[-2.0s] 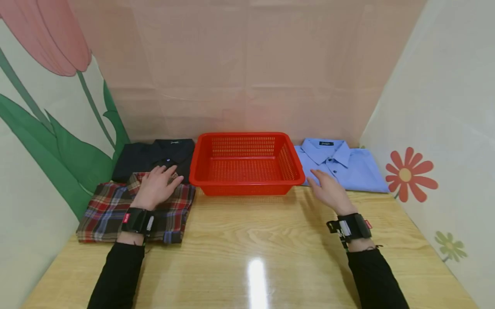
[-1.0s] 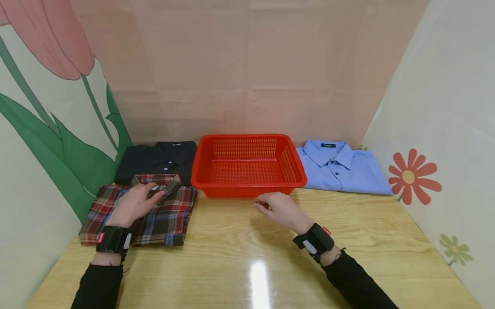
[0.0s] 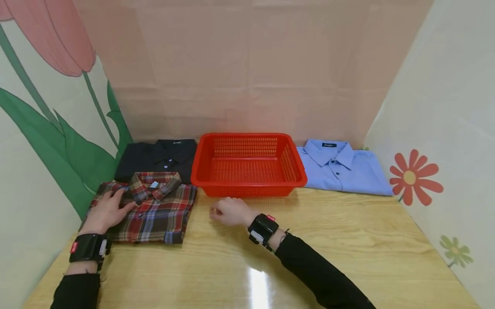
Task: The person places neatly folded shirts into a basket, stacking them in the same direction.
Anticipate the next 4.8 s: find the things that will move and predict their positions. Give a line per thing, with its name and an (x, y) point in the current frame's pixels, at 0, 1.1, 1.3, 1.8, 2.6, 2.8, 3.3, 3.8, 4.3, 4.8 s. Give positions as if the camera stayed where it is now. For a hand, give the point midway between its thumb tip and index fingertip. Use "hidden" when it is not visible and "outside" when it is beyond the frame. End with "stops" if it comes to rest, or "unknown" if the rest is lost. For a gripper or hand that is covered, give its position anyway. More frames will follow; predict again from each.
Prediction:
red plaid folded shirt: (143, 209) (145, 209) (145, 209) (146, 209) (143, 195) (147, 190) (168, 175) (191, 166) (212, 160) (230, 156)
left hand: (141, 196) (122, 200) (119, 202) (120, 208) (119, 195) (121, 190) (143, 174) (166, 162) (187, 158) (206, 151)
right hand: (223, 216) (193, 213) (191, 209) (190, 212) (187, 189) (195, 183) (215, 165) (238, 156) (258, 152) (276, 152)

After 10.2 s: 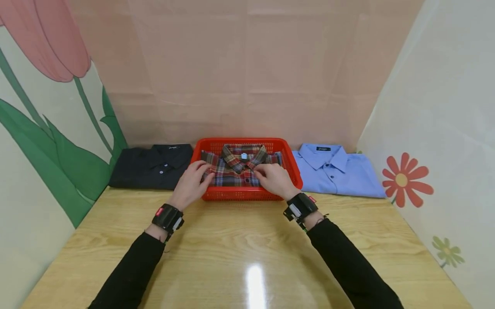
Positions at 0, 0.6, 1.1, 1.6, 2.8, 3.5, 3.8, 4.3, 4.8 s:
black folded shirt: (152, 167) (152, 167) (152, 167) (152, 167) (149, 174) (146, 185) (147, 185) (147, 187) (148, 193)
left hand: (225, 172) (200, 170) (184, 183) (179, 186) (177, 192) (165, 194) (148, 191) (133, 196) (133, 197)
right hand: (266, 172) (246, 180) (231, 184) (210, 193) (198, 203) (197, 202) (200, 201) (197, 206) (201, 207)

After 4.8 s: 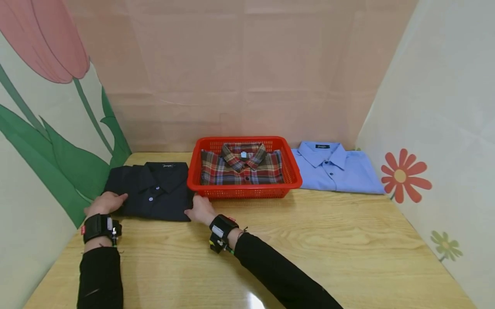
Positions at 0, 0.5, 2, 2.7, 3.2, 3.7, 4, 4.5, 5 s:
black folded shirt: (148, 192) (149, 194) (152, 203) (147, 187) (156, 175) (174, 168) (187, 165) (206, 162) (223, 157)
left hand: (134, 197) (123, 193) (128, 196) (128, 184) (136, 174) (153, 163) (163, 162) (184, 157) (203, 150)
right hand: (202, 206) (203, 212) (193, 202) (185, 187) (199, 173) (221, 165) (234, 163) (255, 158) (269, 153)

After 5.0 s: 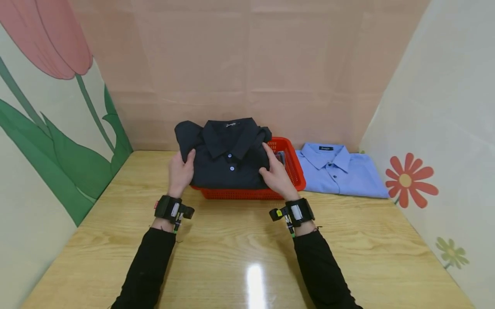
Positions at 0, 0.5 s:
black folded shirt: (227, 157) (239, 159)
left hand: (206, 149) (223, 148)

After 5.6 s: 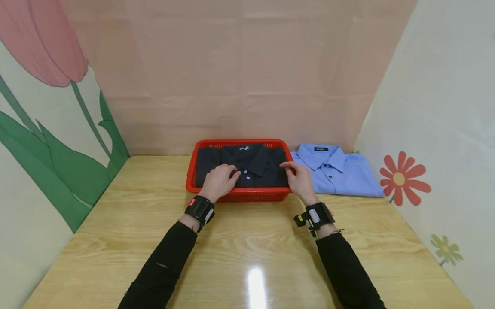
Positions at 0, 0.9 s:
left hand: (252, 174) (293, 180)
right hand: (297, 166) (334, 169)

